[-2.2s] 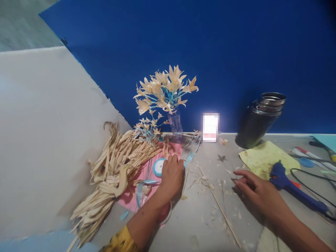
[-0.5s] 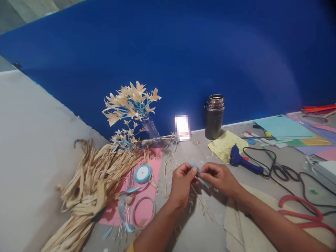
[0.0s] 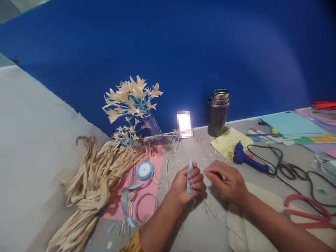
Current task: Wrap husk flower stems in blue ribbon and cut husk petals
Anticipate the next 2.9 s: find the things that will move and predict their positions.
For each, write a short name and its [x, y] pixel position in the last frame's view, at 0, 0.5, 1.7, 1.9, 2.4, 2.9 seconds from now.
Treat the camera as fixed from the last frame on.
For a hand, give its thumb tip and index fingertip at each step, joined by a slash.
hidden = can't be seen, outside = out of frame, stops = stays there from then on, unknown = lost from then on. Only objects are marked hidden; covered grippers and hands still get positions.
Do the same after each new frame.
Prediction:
short light blue ribbon strip: [190, 177] [202, 177] [206, 170] [210, 160] [215, 141] [212, 143]
blue hot glue gun: [247, 159] [247, 159] [247, 159] [247, 159] [242, 155] [254, 145]
left hand: [196, 164]/[195, 167] [208, 175]/[209, 178] [208, 170]/[207, 173] [210, 160]/[206, 166] [213, 141]/[213, 145] [211, 141]/[211, 144]
right hand: [206, 173]/[202, 174] [206, 164]/[210, 171] [207, 166]/[211, 173] [221, 156]/[220, 160] [245, 164]/[243, 155] [257, 150]/[253, 153]

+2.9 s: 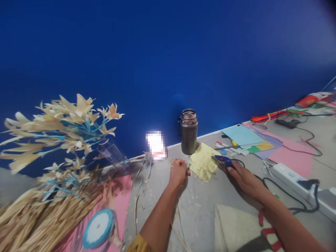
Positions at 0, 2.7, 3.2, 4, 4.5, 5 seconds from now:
short light blue ribbon strip: [188, 165] [192, 159] [181, 175] [135, 244] [147, 230] [146, 230]
small husk flower on a thin stem: hidden hidden hidden [177, 173] [176, 171] [170, 180]
blue hot glue gun: [225, 162] [213, 157] [221, 178] [226, 183] stops
left hand: [186, 163]/[188, 166] [188, 158]/[192, 157] [182, 168]/[182, 165] [137, 238]/[134, 242] [151, 211]/[146, 209] [151, 212]/[148, 214]
right hand: [228, 167]/[225, 170] [212, 160]/[215, 166] [226, 179]/[222, 171] [190, 191]/[189, 189] [191, 187]/[189, 187] [191, 191]/[189, 189]

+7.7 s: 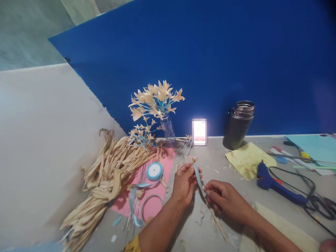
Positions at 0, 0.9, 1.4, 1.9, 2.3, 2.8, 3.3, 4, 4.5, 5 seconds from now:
short light blue ribbon strip: [198, 179] [202, 184] [203, 187] [205, 185] [206, 182] [202, 181] [199, 185] [207, 193] [210, 190] [207, 193]
small husk flower on a thin stem: [195, 163] [197, 167] [197, 167] [197, 166] [195, 165] [195, 164] [194, 166] [202, 171] [204, 169] [202, 173]
left hand: [196, 166]/[195, 166] [199, 169]/[196, 169] [199, 168]/[199, 172] [200, 168]/[197, 169] [200, 168]/[200, 169] [196, 166]/[200, 168] [197, 168]/[198, 170] [205, 175]/[207, 175] [201, 171]/[202, 173] [205, 177]/[201, 178]
right hand: [206, 192]/[207, 198] [211, 196]/[210, 201] [212, 200]/[210, 203] [213, 199]/[212, 200] [208, 194]/[213, 201] [210, 195]/[211, 198] [207, 194]/[210, 199] [207, 186]/[207, 194] stops

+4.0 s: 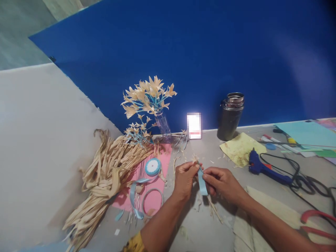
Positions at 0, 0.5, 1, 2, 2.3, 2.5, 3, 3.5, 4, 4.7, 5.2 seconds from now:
short light blue ribbon strip: [202, 182] [205, 179] [202, 182] [205, 185] [203, 183] [204, 182] [204, 180] [200, 177] [201, 178] [199, 174] [199, 169]
small husk flower on a thin stem: [197, 162] [199, 160] [198, 164] [202, 166] [201, 163] [201, 164] [198, 162] [190, 158] [191, 158] [195, 157] [194, 156]
left hand: [200, 165]/[202, 166] [196, 162]/[197, 164] [200, 167]/[196, 169] [207, 171]/[201, 170] [206, 168]/[201, 168] [206, 169]/[201, 169] [202, 166]/[198, 167] [199, 165]/[193, 162] [200, 167]/[197, 167] [206, 172]/[203, 168] [204, 169]/[202, 171]
right hand: [202, 175]/[203, 183] [205, 173]/[207, 183] [203, 175]/[203, 182] [204, 176]/[209, 180] [207, 171]/[209, 177] [204, 173]/[206, 178] [201, 182]/[205, 182] [203, 182]/[208, 185] [204, 183]/[208, 185] [201, 179]/[208, 183] [199, 180]/[206, 184]

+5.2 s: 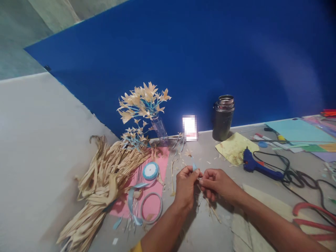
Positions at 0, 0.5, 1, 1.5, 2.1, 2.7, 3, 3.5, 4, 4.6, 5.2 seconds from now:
short light blue ribbon strip: [195, 170] [197, 151] [218, 145] [218, 145] [222, 146] [222, 146] [223, 147] [223, 146] [230, 146] [235, 147] [237, 148]
small husk flower on a thin stem: [191, 157] [198, 144] [218, 139] [220, 138] [224, 139] [225, 139] [226, 140] [224, 139] [230, 136] [235, 136] [236, 136]
blue hot glue gun: [258, 167] [253, 163] [254, 162] [257, 149] [246, 151] [247, 151] [247, 150] [251, 152] [255, 149] stops
left hand: [201, 170]/[198, 172] [202, 155]/[200, 158] [224, 147]/[218, 151] [224, 147]/[219, 151] [228, 149]/[224, 154] [227, 150]/[224, 154] [228, 150]/[224, 154] [228, 149]/[224, 153] [237, 149]/[234, 153] [242, 150]/[239, 152] [243, 150]/[242, 152]
right hand: [196, 181]/[203, 185] [265, 166]/[256, 158] [266, 170]/[255, 162] [260, 155]/[253, 159] [248, 158]/[242, 160] [249, 158]/[243, 160] [249, 157]/[242, 158] [251, 157]/[247, 158] [236, 161]/[232, 167] [234, 160]/[239, 167] [235, 160]/[236, 168]

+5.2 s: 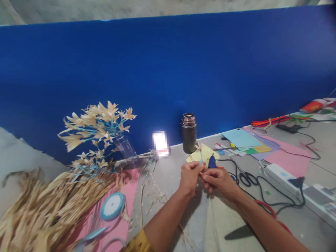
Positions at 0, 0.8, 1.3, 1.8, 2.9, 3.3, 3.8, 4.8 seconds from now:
short light blue ribbon strip: [202, 162] [201, 163] [201, 162] [202, 163] [190, 161] [188, 161] [190, 162] [191, 162]
small husk flower on a thin stem: [200, 151] [200, 151] [197, 149] [200, 150] [193, 150] stops
blue hot glue gun: [213, 163] [213, 163] [213, 163] [213, 163] [216, 169] [223, 158] [211, 166] [211, 165]
left hand: [206, 164]/[206, 166] [206, 163]/[206, 164] [206, 165]/[203, 165] [208, 167]/[205, 167] [193, 165]/[191, 167] [193, 165]/[191, 166] [194, 166]/[193, 167] [196, 165]/[194, 168]
right hand: [201, 176]/[203, 182] [202, 175]/[203, 180] [204, 173]/[208, 178] [204, 173]/[207, 177] [219, 177]/[217, 168] [223, 163]/[219, 160] [213, 170]/[213, 179] [213, 170]/[217, 178]

